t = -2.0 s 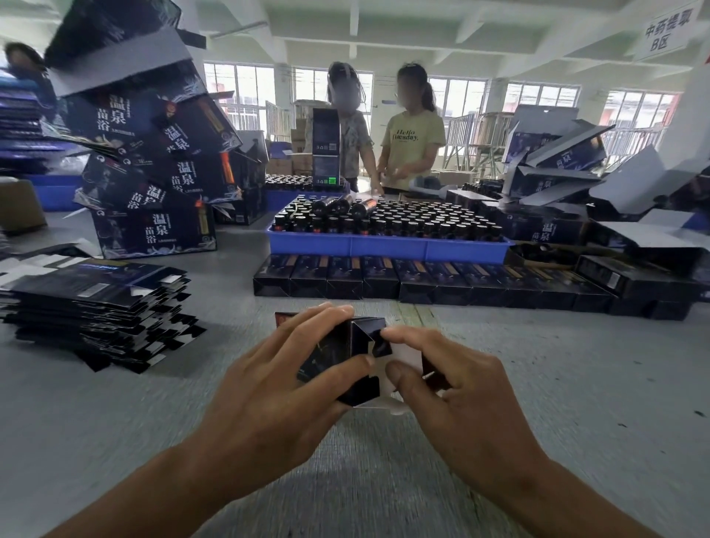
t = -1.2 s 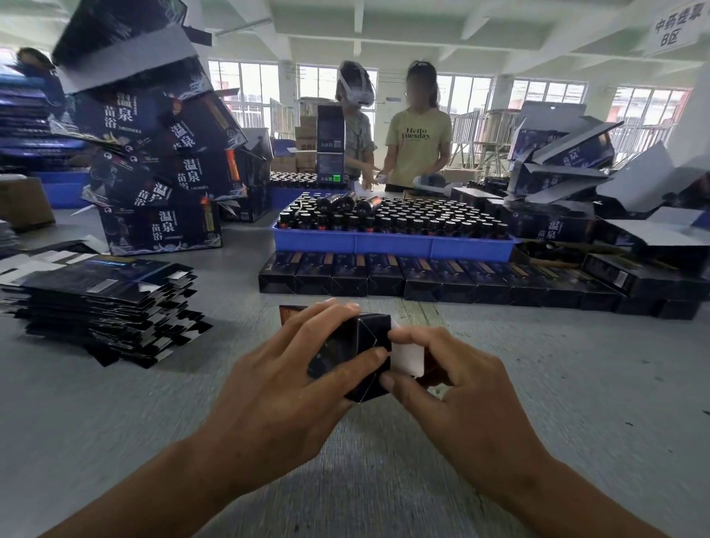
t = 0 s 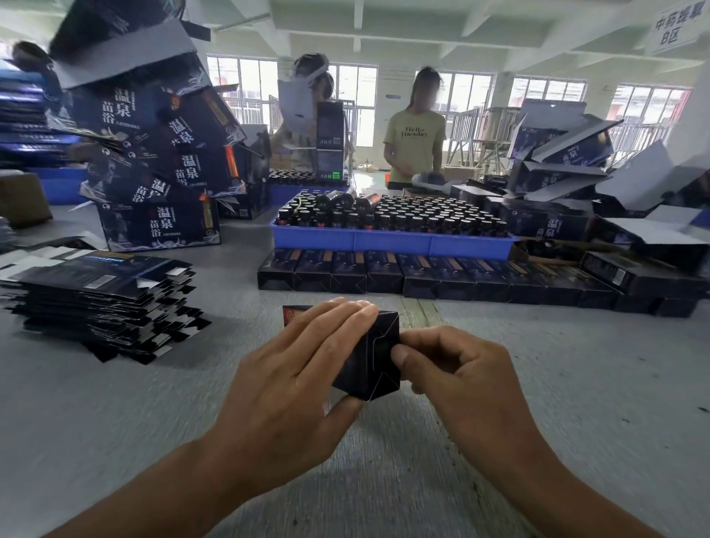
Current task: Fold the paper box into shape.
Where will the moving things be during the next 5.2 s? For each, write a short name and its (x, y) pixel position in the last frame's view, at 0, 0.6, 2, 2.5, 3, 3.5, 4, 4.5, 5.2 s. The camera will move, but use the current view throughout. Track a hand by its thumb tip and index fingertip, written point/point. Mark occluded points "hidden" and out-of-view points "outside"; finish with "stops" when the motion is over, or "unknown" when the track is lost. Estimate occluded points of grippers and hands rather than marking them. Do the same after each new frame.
dark navy paper box: (362, 353) (368, 357) (373, 349) (375, 365) (364, 364) (367, 372) (368, 376) (364, 374) (370, 378)
left hand: (362, 391)/(365, 302) (368, 392)/(371, 304) (334, 334)/(312, 274) (361, 347)/(343, 296) (341, 352)/(340, 292) (346, 340)/(353, 306) (336, 331)/(355, 322) (341, 329)/(342, 324) (344, 316)/(340, 285)
right hand: (393, 351)/(389, 350) (387, 351)/(388, 352) (369, 425)/(367, 368) (379, 385)/(393, 336) (407, 350)/(414, 309) (417, 334)/(395, 297) (417, 339)/(422, 313) (420, 329)/(407, 304) (423, 332)/(406, 313)

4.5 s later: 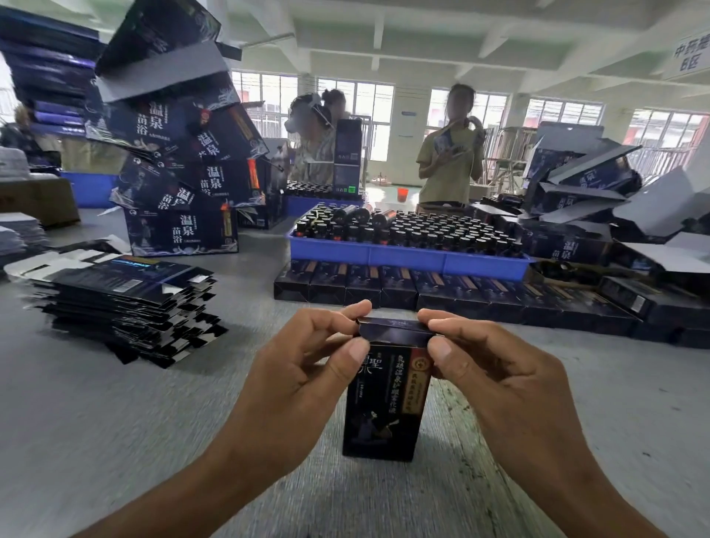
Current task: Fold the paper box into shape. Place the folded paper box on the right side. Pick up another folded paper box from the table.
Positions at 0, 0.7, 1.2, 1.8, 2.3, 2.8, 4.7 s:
dark navy paper box: (385, 392) (389, 395) (388, 393) (359, 356) (367, 337) hidden hidden
left hand: (364, 345)/(364, 341) (367, 333)/(364, 302) (362, 347)/(376, 329) (342, 348)/(328, 299) (320, 332)/(307, 300) unknown
right hand: (441, 349)/(429, 324) (444, 353)/(428, 332) (431, 348)/(424, 341) (382, 408)/(410, 322) (389, 405)/(396, 346) unknown

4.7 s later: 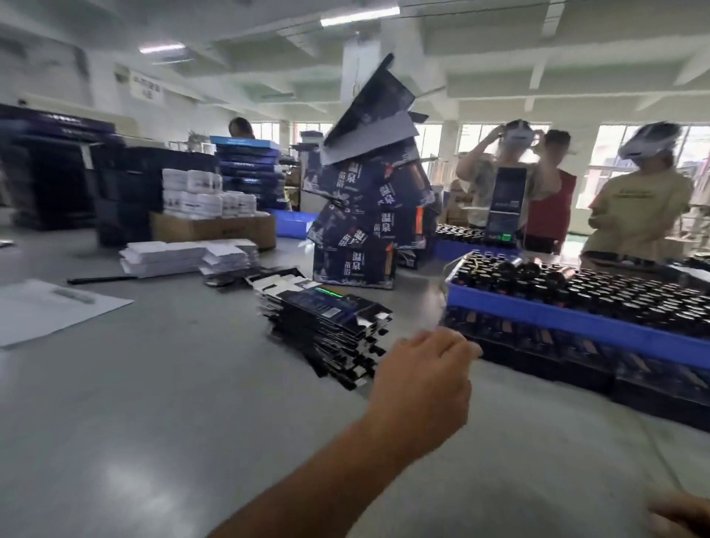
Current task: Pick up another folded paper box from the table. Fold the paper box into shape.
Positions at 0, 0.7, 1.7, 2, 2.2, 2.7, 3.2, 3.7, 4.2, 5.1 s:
dark navy paper box: (322, 300) hidden (570, 498) (584, 505) (570, 480) (576, 478) (599, 486) (601, 478) (606, 481) (601, 474)

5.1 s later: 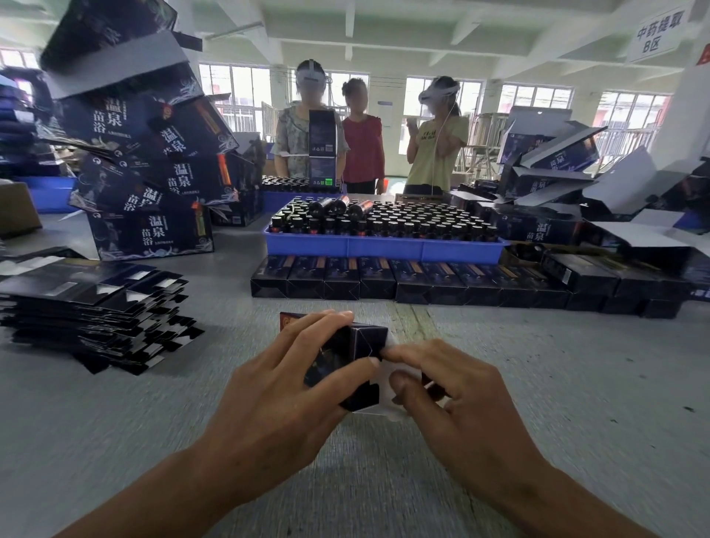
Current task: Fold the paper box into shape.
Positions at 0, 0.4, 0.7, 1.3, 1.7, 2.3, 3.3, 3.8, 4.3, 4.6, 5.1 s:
dark navy paper box: (349, 364) (339, 360) (352, 368) (345, 358) (358, 365) (366, 367) (375, 333) (363, 367) (366, 376) stops
left hand: (349, 400)/(363, 353) (337, 400)/(354, 345) (353, 398)/(370, 354) (343, 391)/(358, 349) (361, 402)/(359, 313) (368, 403)/(368, 316) (342, 375)/(346, 306) (344, 362)/(340, 317) (350, 376)/(345, 331) (349, 374)/(330, 313) (348, 370)/(348, 313)
right hand: (398, 374)/(376, 352) (365, 424)/(363, 340) (384, 390)/(380, 355) (392, 373)/(386, 325) (385, 371)/(379, 355) (392, 366)/(382, 356) (390, 402)/(389, 344) (365, 398)/(375, 355) (389, 386)/(393, 338) (392, 389)/(394, 337) (391, 376)/(410, 297)

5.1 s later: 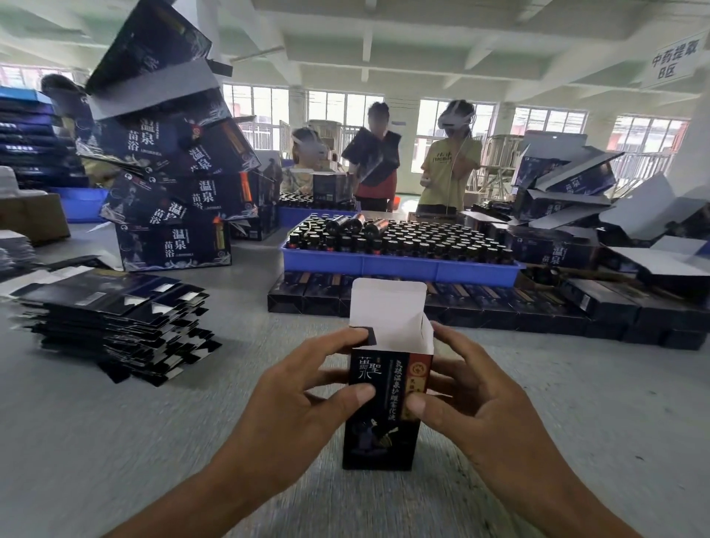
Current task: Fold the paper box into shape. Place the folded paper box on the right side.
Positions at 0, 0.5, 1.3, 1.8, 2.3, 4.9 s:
dark navy paper box: (385, 399) (385, 409) (386, 412) (387, 411) (388, 414) hidden
left hand: (368, 392)/(371, 337) (366, 377)/(372, 343) (363, 373)/(379, 350) (359, 357)/(378, 349) (359, 360)/(373, 321) unknown
right hand: (412, 402)/(433, 323) (440, 374)/(421, 326) (443, 378)/(438, 324) (445, 376)/(433, 339) (450, 377)/(430, 350) unknown

